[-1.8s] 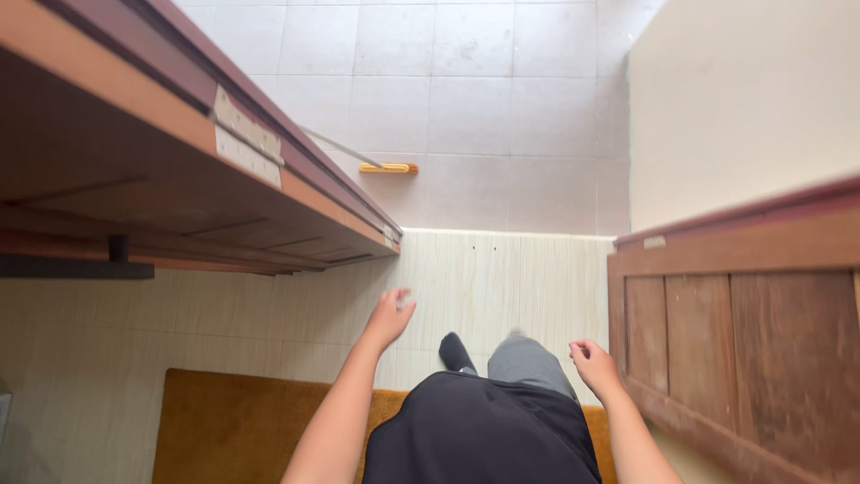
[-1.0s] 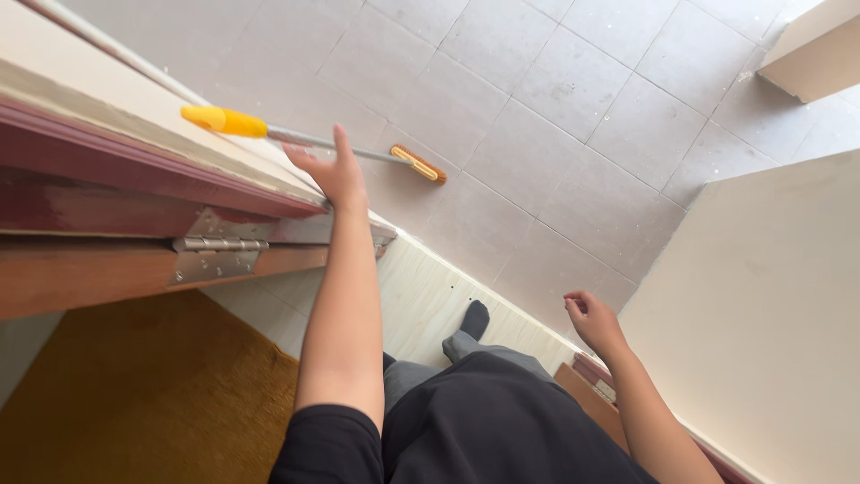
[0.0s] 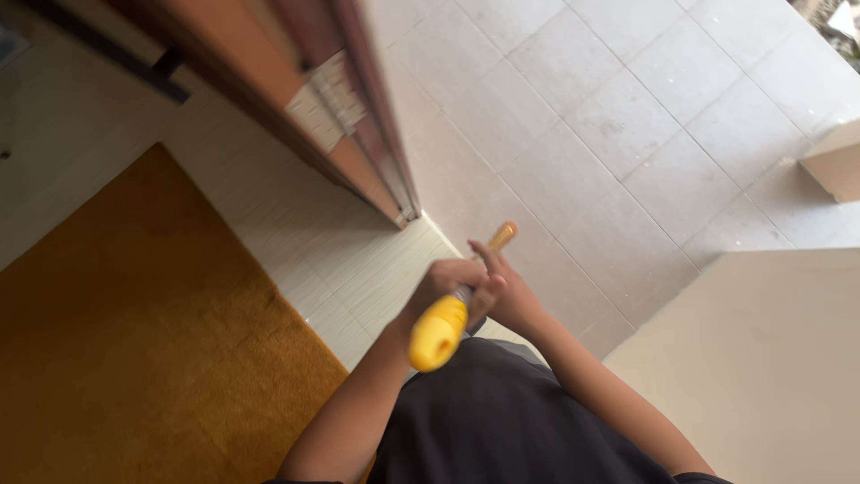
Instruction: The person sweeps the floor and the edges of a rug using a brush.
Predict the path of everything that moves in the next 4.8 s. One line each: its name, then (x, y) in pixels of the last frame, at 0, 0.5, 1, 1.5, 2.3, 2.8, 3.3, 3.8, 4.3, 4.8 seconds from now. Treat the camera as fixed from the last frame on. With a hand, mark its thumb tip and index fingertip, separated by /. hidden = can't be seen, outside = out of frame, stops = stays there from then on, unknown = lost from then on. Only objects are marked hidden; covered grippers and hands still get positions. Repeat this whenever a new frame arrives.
long-handled brush with yellow grip: (466, 290) (392, 338) (325, 287) (235, 229) outside outside outside outside outside outside
left hand: (502, 279)/(472, 293) (437, 368)/(429, 373) (288, 312)/(289, 319) (92, 220)/(84, 232) outside outside outside outside outside outside
right hand: (471, 292)/(474, 247) (417, 303)/(376, 323) (303, 300)/(316, 292) (258, 243)/(260, 236) outside outside outside outside outside outside

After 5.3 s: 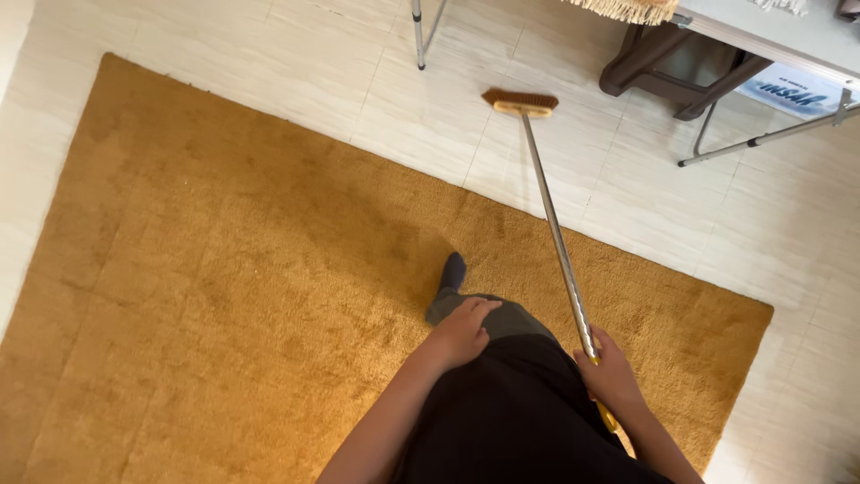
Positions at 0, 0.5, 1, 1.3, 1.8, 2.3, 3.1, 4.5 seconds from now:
long-handled brush with yellow grip: (560, 251) (506, 139) (511, 143) (534, 210) (522, 266) (523, 193) (586, 197) (638, 74)
left hand: (483, 332)/(498, 299) (422, 302)/(422, 286) (397, 295)/(400, 282) (411, 259)/(409, 254) (460, 302)/(499, 283) (490, 258)/(487, 241) (536, 252)/(534, 228) (583, 118)/(579, 100)
right hand: (576, 353)/(594, 324) (516, 229)/(527, 211) (514, 216)/(523, 200) (517, 316)/(533, 307) (485, 380)/(503, 369) (482, 301)/(512, 287) (553, 299)/(537, 296) (566, 167)/(554, 164)

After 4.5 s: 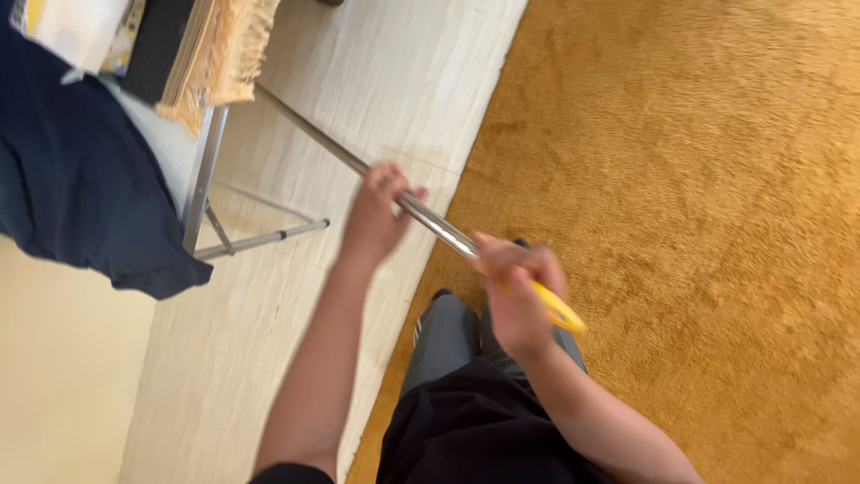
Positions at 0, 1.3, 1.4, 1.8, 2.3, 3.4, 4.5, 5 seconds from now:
long-handled brush with yellow grip: (363, 169) (335, 143) (338, 137) (371, 154) (381, 186) (326, 264) (436, 201) (581, 192)
left hand: (424, 190)/(404, 199) (387, 144)/(368, 158) (391, 139)/(373, 152) (424, 157)/(403, 175) (446, 204)/(426, 227) (368, 254)/(353, 255) (480, 199)/(467, 222) (630, 185)/(593, 220)
right hand: (519, 273)/(515, 281) (446, 156)/(451, 169) (454, 158)/(458, 170) (462, 204)/(462, 212) (531, 310)/(522, 303) (387, 329)/(392, 329) (521, 246)/(534, 254) (796, 278)/(819, 289)

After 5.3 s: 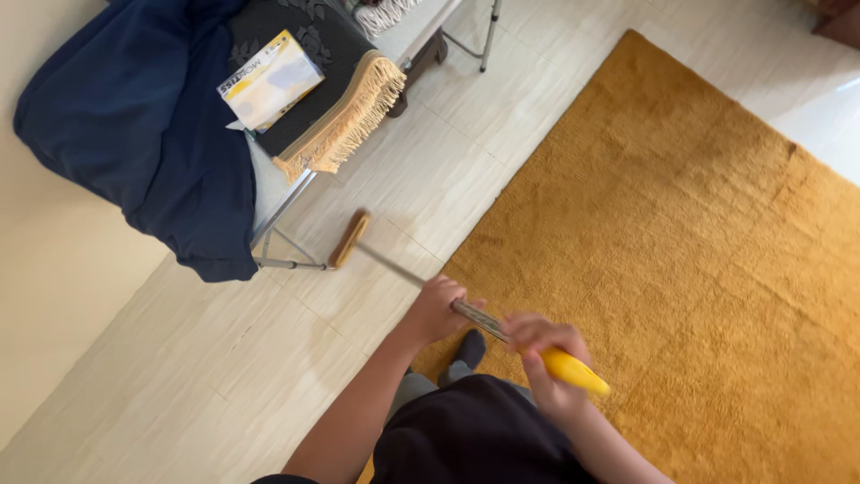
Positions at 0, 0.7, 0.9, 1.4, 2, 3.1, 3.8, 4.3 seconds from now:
long-handled brush with yellow grip: (450, 300) (563, 258) (541, 283) (415, 349) (416, 327) (367, 353) (423, 335) (462, 259)
left hand: (485, 306)/(453, 317) (609, 263)/(569, 279) (582, 279)/(559, 297) (451, 323)/(445, 337) (452, 302)/(451, 307) (411, 319)/(412, 331) (452, 319)/(438, 330) (477, 246)/(460, 259)
right hand: (528, 354)/(535, 350) (690, 307)/(690, 317) (707, 321)/(701, 321) (446, 365)/(461, 375) (383, 471)/(395, 458) (310, 446)/(335, 446) (434, 411)/(461, 410) (478, 294)/(499, 304)

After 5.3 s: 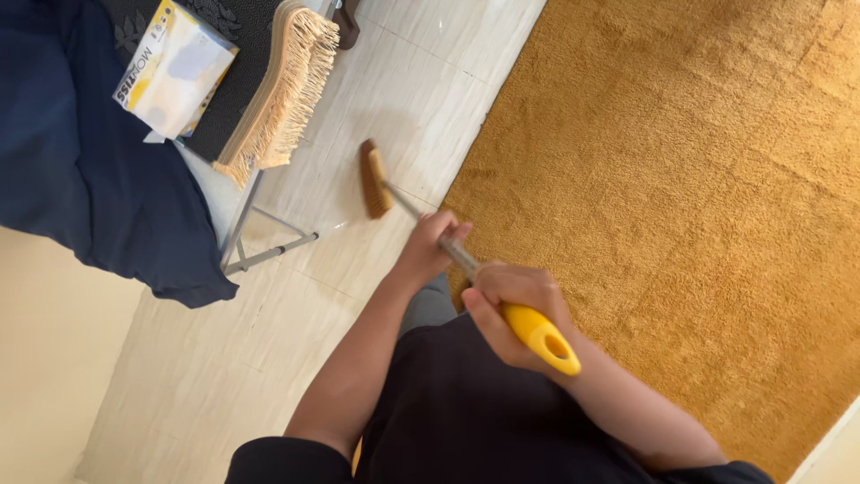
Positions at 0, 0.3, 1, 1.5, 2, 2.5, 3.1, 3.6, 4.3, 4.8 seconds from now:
long-handled brush with yellow grip: (446, 243) (434, 230) (371, 249) (422, 183) (415, 195) (454, 198) (424, 191) (414, 214) (459, 198) (631, 142)
left hand: (469, 228)/(450, 243) (478, 224)/(454, 232) (408, 254)/(397, 250) (460, 197)/(450, 194) (437, 188)/(437, 191) (462, 205)/(467, 197) (450, 181)/(451, 188) (448, 227)/(447, 219) (487, 176)/(483, 189) (629, 168)/(622, 162)
right hand: (469, 297)/(494, 316) (414, 342)/(464, 353) (384, 268)/(403, 280) (517, 203)/(527, 218) (463, 221)/(473, 233) (545, 252)/(559, 249) (453, 231)/(456, 238) (530, 299)/(563, 288) (442, 274)/(467, 275) outside

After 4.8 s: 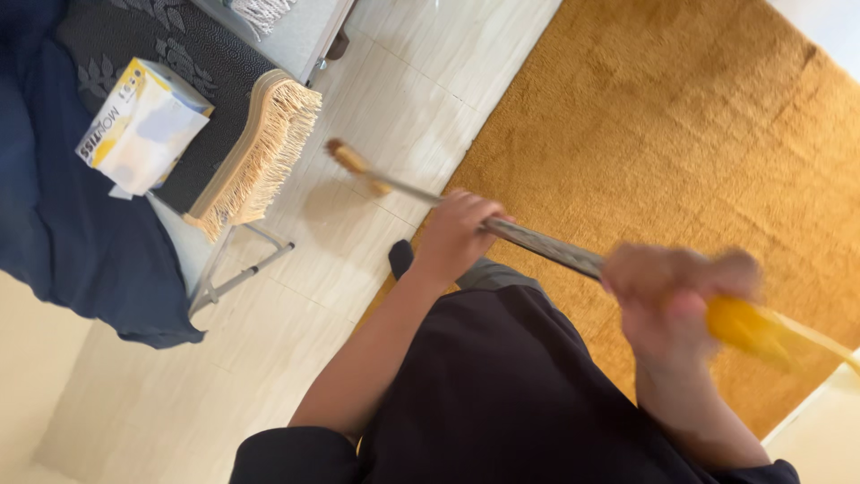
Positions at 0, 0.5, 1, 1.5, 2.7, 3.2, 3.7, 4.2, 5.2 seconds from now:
long-handled brush with yellow grip: (489, 223) (556, 174) (555, 158) (557, 123) (619, 104) (511, 187) (523, 170) (549, 162) (556, 146)
left hand: (509, 233)/(505, 226) (557, 153)/(554, 165) (551, 160)/(554, 160) (568, 113)/(561, 124) (605, 109)/(616, 104) (522, 189)/(505, 204) (532, 158)/(520, 186) (566, 165)/(527, 186) (567, 155)/(527, 169)
right hand: (676, 308)/(679, 298) (677, 209)/(704, 206) (745, 173)/(740, 161) (626, 188)/(648, 197) (798, 141)/(784, 176) (674, 169)/(679, 181) (574, 235)/(617, 243) (624, 308)/(666, 286) (594, 218)/(642, 228)

